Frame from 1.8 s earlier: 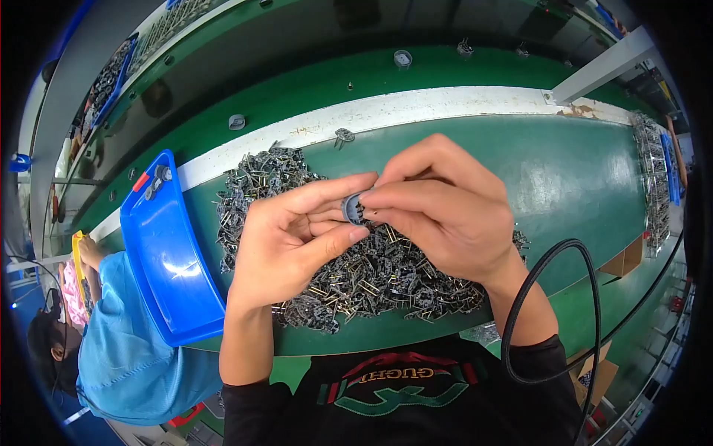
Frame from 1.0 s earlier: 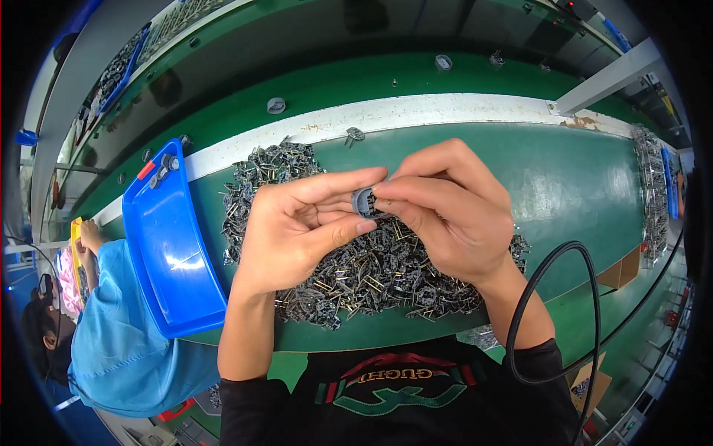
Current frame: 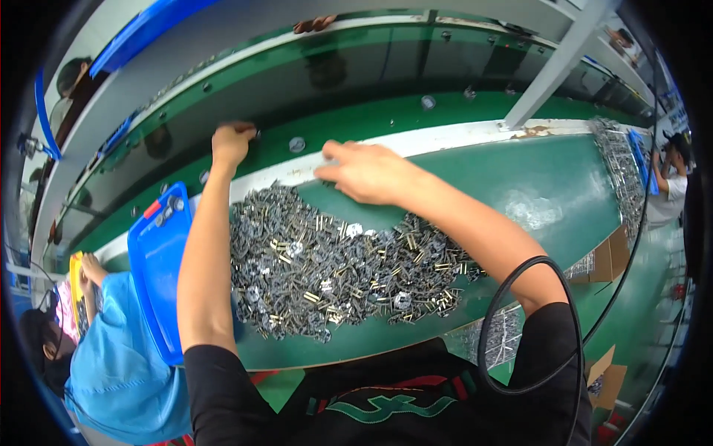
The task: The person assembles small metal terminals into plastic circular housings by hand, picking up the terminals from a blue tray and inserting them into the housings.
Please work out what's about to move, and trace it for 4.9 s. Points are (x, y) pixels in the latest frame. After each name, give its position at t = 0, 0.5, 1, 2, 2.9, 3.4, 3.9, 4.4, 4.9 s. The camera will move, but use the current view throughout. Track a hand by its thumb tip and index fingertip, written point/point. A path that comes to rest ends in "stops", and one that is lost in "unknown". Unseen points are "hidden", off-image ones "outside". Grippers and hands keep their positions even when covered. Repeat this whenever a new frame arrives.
gray round plastic housing: (252, 134) (268, 129) stops
gray round plastic housing: (296, 144) (314, 130) (406, 137) (431, 196) (450, 168) (445, 169) (458, 166) (443, 175) (443, 173)
two-pin metal terminal insert: (353, 174) (389, 180) (442, 164) (442, 186) (466, 167) (451, 170) (463, 165) (457, 170) (456, 170)
left hand: (250, 129)/(249, 124) (325, 139)/(313, 129) (396, 144)/(392, 140) (432, 219)/(438, 192) (440, 191)/(446, 158) (437, 196)/(446, 163) (442, 188)/(454, 152) (430, 199)/(440, 164) (433, 194)/(440, 160)
right hand: (339, 183)/(329, 173) (398, 188)/(382, 180) (438, 174)/(439, 161) (439, 195)/(443, 182) (464, 170)/(470, 161) (450, 174)/(456, 164) (461, 168)/(470, 161) (456, 172)/(461, 164) (453, 174)/(461, 163)

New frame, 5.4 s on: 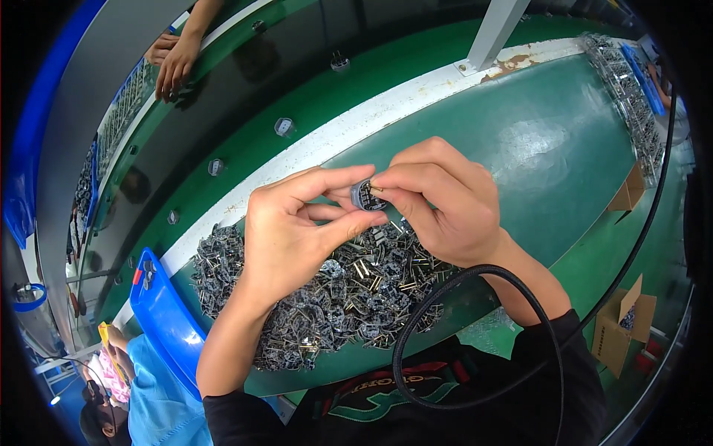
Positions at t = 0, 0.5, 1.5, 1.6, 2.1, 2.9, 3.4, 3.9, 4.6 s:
gray round plastic housing: (365, 195) (353, 178) hidden hidden (437, 41) (437, 41) (437, 41) (437, 41) hidden
gray round plastic housing: (477, 31) (477, 31) (477, 31) (477, 31) (290, 85) (363, 246) (353, 245) (262, 164) (306, 86)
two-pin metal terminal insert: (373, 194) (359, 175) hidden hidden hidden hidden hidden hidden hidden
two-pin metal terminal insert: hidden hidden hidden hidden hidden (313, 277) (298, 280) hidden hidden
left hand: (367, 221)/(365, 170) (366, 190)/(366, 153) (503, 2)/outside (525, 21)/(541, 14) (334, 41)/(329, 28) (332, 295)/(307, 243) (319, 297)/(298, 243) (240, 169)/(241, 152) (416, 52)/(399, 38)
right hand: (384, 187)/(381, 179) (382, 174)/(372, 161) (335, 206)/(325, 202) (345, 212)/(334, 206) (359, 206)/(357, 197) (321, 265)/(305, 263) (306, 269)/(294, 267) (380, 202)/(355, 184) (390, 170)/(386, 167)

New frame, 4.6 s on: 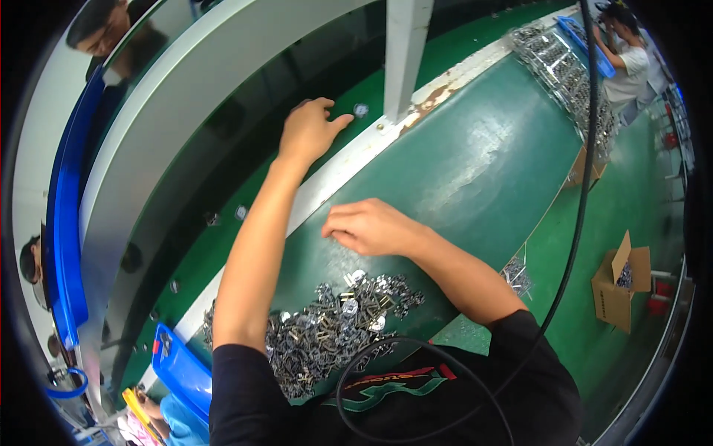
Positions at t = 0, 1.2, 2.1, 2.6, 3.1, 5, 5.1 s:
gray round plastic housing: hidden (310, 271) (242, 209) (314, 158) stops
gray round plastic housing: (361, 110) (361, 110) (361, 110) (359, 94) (318, 231) hidden hidden
gray round plastic housing: (241, 212) (241, 212) (241, 212) (241, 212) (241, 212) (241, 212) (369, 100)
two-pin metal terminal insert: (331, 235) (321, 265) hidden hidden hidden hidden hidden
two-pin metal terminal insert: hidden hidden (325, 284) (325, 262) (325, 232) hidden hidden
left hand: (346, 118)/(330, 105) (325, 278)/(322, 245) (241, 198)/(237, 196) (370, 97)/(351, 92) (322, 247)/(320, 215) (363, 106)/(366, 88) (367, 109)/(372, 93)
right hand: (338, 235)/(334, 234) (324, 259)/(321, 254) (326, 286)/(323, 282) (328, 261)/(329, 254) (333, 231)/(327, 223) (361, 248)/(347, 251) (361, 246)/(345, 248)

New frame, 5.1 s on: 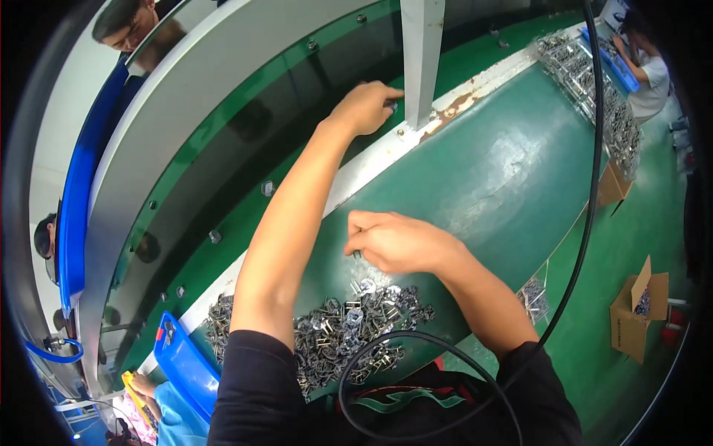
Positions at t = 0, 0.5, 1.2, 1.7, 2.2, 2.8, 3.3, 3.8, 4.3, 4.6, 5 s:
gray round plastic housing: (391, 106) (281, 261) (237, 386) (237, 372) (235, 368) (231, 366) (231, 318) (236, 262) (245, 202) stops
gray round plastic housing: (215, 236) (215, 236) (215, 236) (215, 236) (215, 236) (215, 236) (215, 236) (279, 161) (253, 307) (240, 355) (230, 376)
two-pin metal terminal insert: (356, 253) (356, 249) (243, 380) (250, 360) (239, 366) hidden hidden hidden hidden hidden hidden
two-pin metal terminal insert: hidden hidden hidden hidden hidden hidden (370, 284) (367, 284) (344, 285) (304, 321) (281, 342)
left hand: (387, 115)/(393, 98) (284, 248)/(292, 230) (255, 383)/(241, 355) (259, 366)/(242, 343) (255, 375)/(231, 346) (253, 362)/(233, 341) (244, 189)/(242, 184) (306, 155)/(295, 138) (298, 291)/(289, 261) (297, 332)/(285, 299) (296, 345)/(285, 316)
right hand: (371, 253)/(355, 254) (361, 247)/(358, 240) (249, 374)/(238, 376) (250, 352)/(241, 351) (247, 359)/(237, 357) (254, 359)/(237, 354) (379, 287)/(375, 276) (375, 284)/(374, 275) (345, 286)/(345, 274) (305, 318)/(305, 314) (283, 335)/(274, 331)

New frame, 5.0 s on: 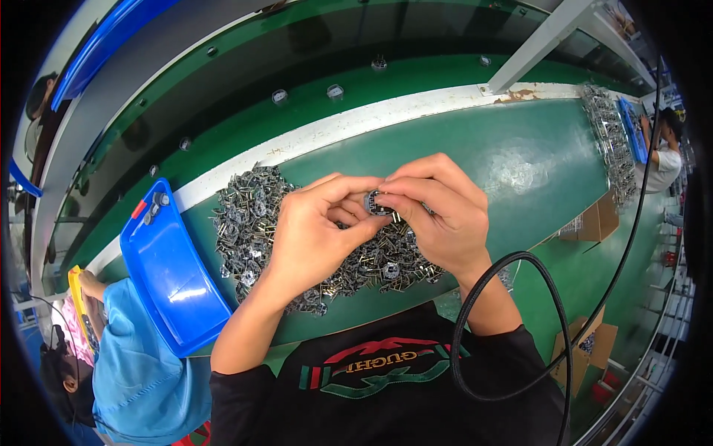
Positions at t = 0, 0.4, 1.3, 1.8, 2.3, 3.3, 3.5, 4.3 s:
gray round plastic housing: (377, 203) (397, 169) hidden hidden (497, 61) (497, 61) (497, 61) hidden
gray round plastic housing: (485, 60) (485, 60) (485, 60) (474, 53) (431, 162) (374, 71) (480, 58) (480, 58)
gray round plastic housing: (280, 97) (280, 97) (280, 97) (280, 97) (280, 97) (280, 97) (280, 97) (410, 147)
two-pin metal terminal insert: hidden hidden (413, 151) (440, 141) (430, 167) hidden hidden hidden
two-pin metal terminal insert: hidden hidden hidden hidden hidden (411, 200) (420, 175) (447, 150)
left hand: (376, 222)/(381, 183) (383, 175)/(388, 152) (495, 55)/(491, 43) (465, 66)/(470, 55) (419, 184)/(424, 158) (345, 78)/(336, 74) (371, 64)/(358, 50) (423, 161)/(400, 136)
right hand: (385, 198)/(387, 186) (420, 172)/(410, 156) (426, 170)/(414, 168) (441, 151)/(444, 149) (434, 165)/(434, 158) (415, 202)/(409, 195) (432, 176)/(425, 173) (449, 144)/(449, 137)

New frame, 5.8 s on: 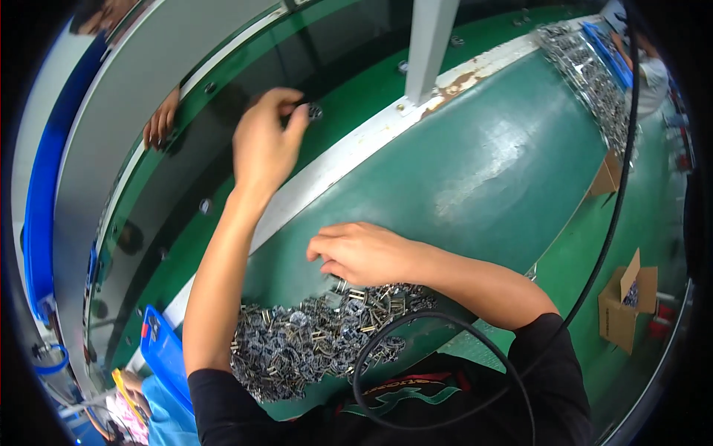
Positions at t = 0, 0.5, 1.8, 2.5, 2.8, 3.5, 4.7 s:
gray round plastic housing: (403, 67) (388, 60) (261, 215) (244, 198) stops
gray round plastic housing: (206, 206) (206, 206) (206, 206) (206, 206) (240, 166) (316, 253) (243, 200)
two-pin metal terminal insert: (325, 268) (330, 237) (266, 212) (244, 196) stops
two-pin metal terminal insert: hidden hidden hidden (342, 260) (360, 243) (336, 237) hidden
left hand: (314, 111)/(295, 95) (389, 71)/(380, 58) (259, 220)/(260, 204) (246, 156)/(265, 138) (258, 158)/(259, 140) (348, 252)/(326, 219) (262, 131)/(264, 112)
right hand: (325, 271)/(319, 260) (341, 251)/(330, 244) (335, 250)/(314, 239) (358, 259)/(350, 256) (366, 235)/(357, 227) (344, 232)/(344, 226) (349, 239)/(333, 238)

